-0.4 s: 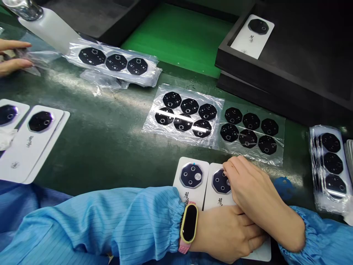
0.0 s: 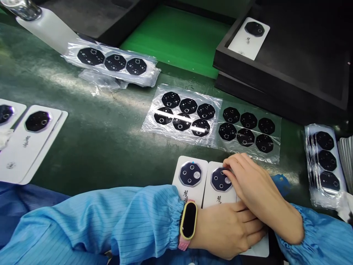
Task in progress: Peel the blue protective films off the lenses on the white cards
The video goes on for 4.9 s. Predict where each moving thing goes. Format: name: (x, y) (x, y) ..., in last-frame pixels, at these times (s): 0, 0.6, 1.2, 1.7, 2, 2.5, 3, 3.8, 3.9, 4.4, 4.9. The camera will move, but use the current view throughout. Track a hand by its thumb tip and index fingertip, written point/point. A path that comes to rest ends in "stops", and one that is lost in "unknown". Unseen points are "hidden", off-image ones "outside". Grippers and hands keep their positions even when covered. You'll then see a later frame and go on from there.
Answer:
blue protective lens film: (222, 180) (222, 180) (222, 180) (222, 180) (222, 180) (222, 180) (222, 180) (221, 181) (220, 188) (283, 187) (280, 185)
left hand: (255, 242)/(263, 230) (250, 241)/(258, 233) (254, 243)/(261, 233) (254, 243)/(257, 233) (253, 243)/(258, 233) (258, 244)/(266, 231) (255, 243)/(261, 233) (240, 241)/(235, 241) (240, 241)/(234, 242) (257, 247)/(267, 227) (257, 247)/(266, 227)
right hand: (228, 165)/(226, 171) (235, 169)/(225, 175) (229, 165)/(225, 178) (228, 165)/(225, 176) (230, 165)/(225, 175) (232, 163)/(229, 172) (232, 165)/(225, 173) (234, 185)/(224, 191) (237, 198)/(227, 205) (296, 185)/(292, 189) (293, 180)/(284, 178)

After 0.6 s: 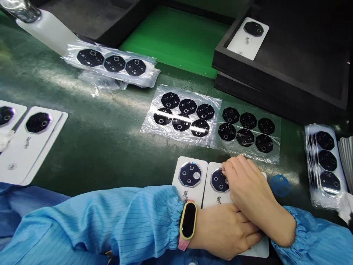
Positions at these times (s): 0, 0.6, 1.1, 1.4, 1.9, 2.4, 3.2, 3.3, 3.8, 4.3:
blue protective lens film: (221, 180) (221, 180) (221, 180) (221, 180) (221, 180) (221, 180) (220, 181) (219, 188) (282, 187) (280, 185)
left hand: (250, 241)/(258, 233) (253, 243)/(260, 233) (254, 243)/(256, 233) (252, 243)/(257, 233) (257, 244)/(265, 231) (254, 243)/(261, 233) (240, 241)/(235, 241) (240, 242)/(234, 242) (257, 247)/(266, 227) (257, 247)/(266, 227)
right hand: (234, 169)/(225, 175) (229, 165)/(224, 178) (228, 166)/(224, 176) (229, 165)/(224, 176) (231, 163)/(228, 172) (231, 166)/(224, 174) (233, 186)/(223, 191) (237, 198)/(226, 206) (295, 185)/(291, 189) (292, 180)/(283, 178)

